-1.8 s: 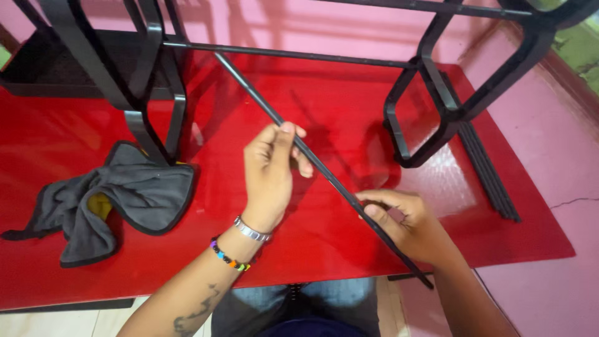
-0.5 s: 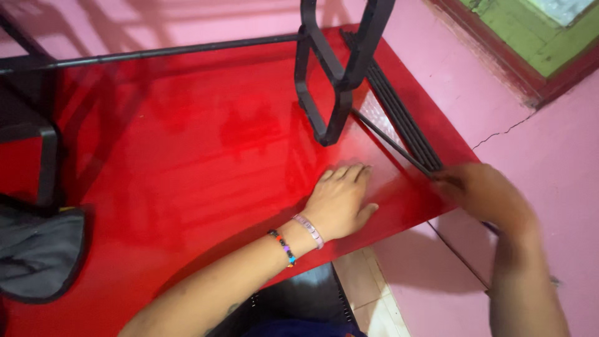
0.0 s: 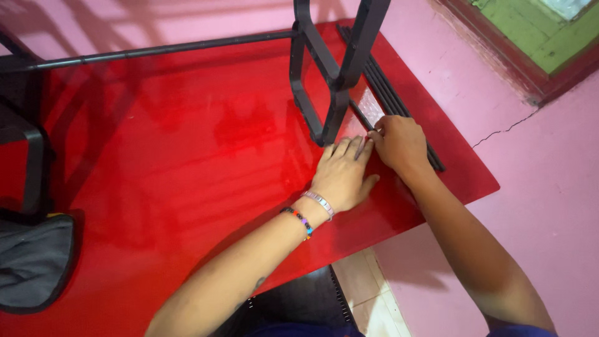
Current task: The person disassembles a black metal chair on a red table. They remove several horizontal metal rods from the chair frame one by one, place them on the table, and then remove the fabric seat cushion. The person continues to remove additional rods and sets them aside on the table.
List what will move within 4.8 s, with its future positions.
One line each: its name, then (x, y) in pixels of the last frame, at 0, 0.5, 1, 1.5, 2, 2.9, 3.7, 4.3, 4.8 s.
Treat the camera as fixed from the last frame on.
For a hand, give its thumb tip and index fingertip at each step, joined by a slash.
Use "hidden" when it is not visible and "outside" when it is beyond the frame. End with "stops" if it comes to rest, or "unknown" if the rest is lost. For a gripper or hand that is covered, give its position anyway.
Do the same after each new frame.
black metal rod: (370, 128) (377, 142) (374, 112) (373, 93) (374, 95) (374, 95) (375, 95) (373, 88) (373, 88)
left hand: (374, 179)/(368, 140) (382, 167)/(375, 132) (381, 155)/(378, 121) (384, 146)/(380, 113) (387, 144)/(384, 110) (386, 144)/(391, 107) (387, 143)/(393, 112) (388, 144)/(394, 112) (389, 141)/(390, 107)
right hand: (372, 133)/(378, 129) (402, 175)/(408, 169) (387, 133)/(396, 129) (395, 137)/(410, 123) (399, 130)/(413, 120) (399, 130)/(414, 120) (399, 129)/(413, 120) (413, 122)/(413, 114) (404, 117)/(407, 106)

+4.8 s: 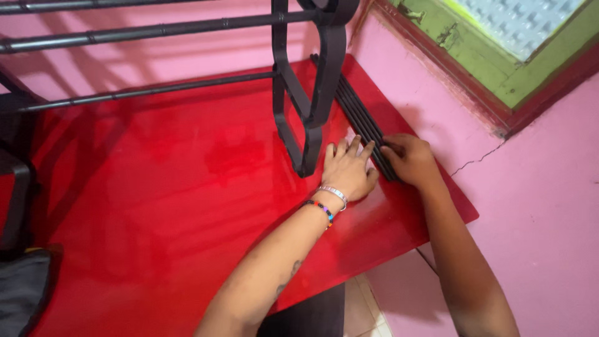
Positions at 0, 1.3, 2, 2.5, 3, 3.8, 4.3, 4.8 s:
black metal rod: (152, 90) (152, 90) (152, 90) (152, 90) (152, 90) (171, 88) (186, 92) (171, 101)
left hand: (372, 172)/(371, 140) (239, 166)/(245, 137) (260, 97)/(258, 83) (143, 119)/(129, 71) outside outside outside outside
right hand: (385, 149)/(388, 139) (281, 143)/(316, 121) (248, 90)/(261, 54) (235, 103)/(240, 74) outside outside outside outside

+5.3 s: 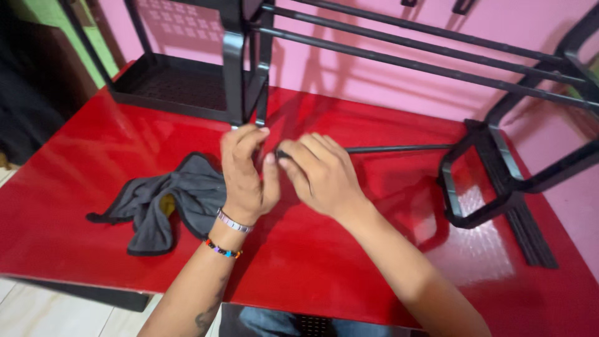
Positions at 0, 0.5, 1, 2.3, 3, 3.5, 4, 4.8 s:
black metal rod: (370, 150) (405, 190) (420, 203) (545, 235) (495, 202) (495, 196) (494, 192) (527, 187)
bundle of black metal rods: (513, 197) (513, 197) (513, 197) (513, 197) (513, 197) (513, 197) (526, 181) (557, 185)
left hand: (269, 151)/(262, 127) (379, 210)/(403, 178) (416, 199)/(419, 189) (466, 239)/(478, 222) (496, 238)/(505, 213) (510, 227)/(514, 210) (514, 226)/(515, 210) (540, 232)/(547, 215)
right hand: (281, 162)/(285, 148) (404, 264)/(405, 247) (523, 272)/(515, 262) outside/(593, 294) (510, 218)/(515, 215) (531, 222)/(543, 217) (528, 223)/(535, 213) (563, 230)/(567, 229)

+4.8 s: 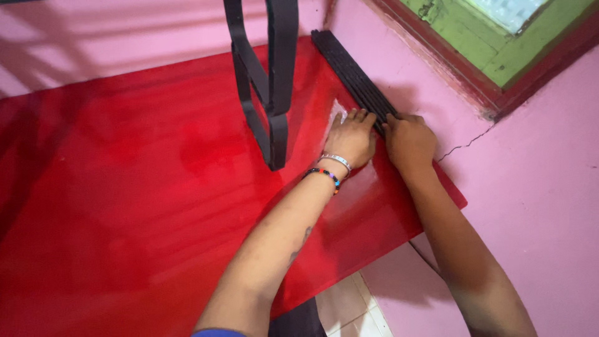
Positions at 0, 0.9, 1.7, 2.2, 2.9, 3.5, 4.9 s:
bundle of black metal rods: (360, 84) (365, 88) (363, 90) (361, 88) (362, 95) (342, 145) (342, 145)
left hand: (370, 138)/(371, 116) (413, 173)/(394, 134) (407, 162)/(389, 125) (406, 159)/(388, 129) (356, 194)/(356, 148) (262, 136)/(264, 107) (250, 23)/outside
right hand: (386, 126)/(389, 123) (415, 156)/(418, 152) (420, 150)/(421, 143) (420, 151)/(422, 144) (396, 152)/(408, 146) (327, 37)/(309, 39) (293, 9)/outside

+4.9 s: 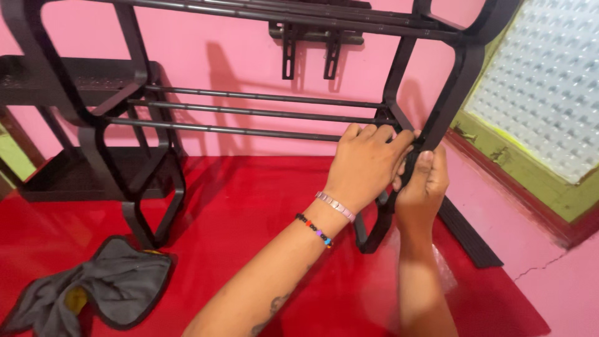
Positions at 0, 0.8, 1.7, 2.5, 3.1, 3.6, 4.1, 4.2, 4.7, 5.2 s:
black metal rod: (262, 133) (262, 133) (262, 133) (303, 135) (300, 135) (304, 135) (302, 134) (303, 142) (286, 156) (295, 204)
left hand: (404, 152)/(410, 135) (409, 151)/(398, 142) (245, 156)/(218, 116) (99, 129)/(88, 104) (93, 128)/(81, 104) (102, 134)/(84, 104) (105, 135)/(83, 106) (99, 132)/(79, 107) (89, 137)/(60, 106) (176, 206)/(189, 194)
right hand: (429, 151)/(412, 137) (433, 148)/(416, 133) (358, 151)/(386, 145) (113, 122)/(116, 121) (109, 125)/(109, 116) (120, 122)/(126, 128) (131, 126)/(122, 118) (135, 134)/(114, 121) (126, 153)/(108, 141) (164, 294)/(184, 264)

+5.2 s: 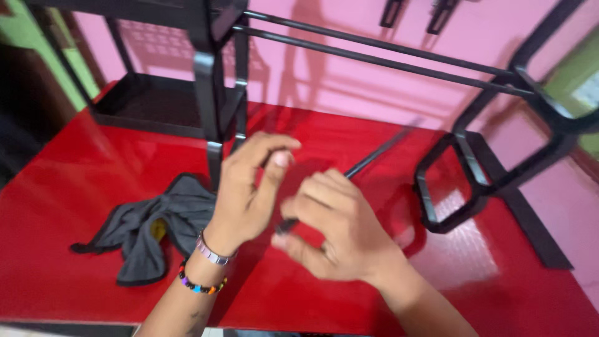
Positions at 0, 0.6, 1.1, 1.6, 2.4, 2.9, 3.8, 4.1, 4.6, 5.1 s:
black metal rod: (360, 167) (463, 235) (576, 294) (506, 230) (487, 215) (490, 211) (504, 201) (506, 194) (507, 188) (506, 187)
left hand: (283, 154)/(294, 144) (402, 216)/(416, 199) (477, 293)/(466, 292) (479, 268)/(478, 273) (495, 240)/(489, 227) (502, 245)/(487, 241) (513, 232)/(510, 218) (511, 235)/(508, 220) (506, 235)/(519, 217) (508, 237)/(519, 216)
right hand: (275, 243)/(292, 216) outside/(557, 317) outside (504, 270)/(503, 269) (490, 272)/(491, 257) (507, 247)/(510, 240) (515, 233)/(516, 229) (518, 231)/(522, 229) (527, 232)/(531, 231) (532, 234)/(553, 242)

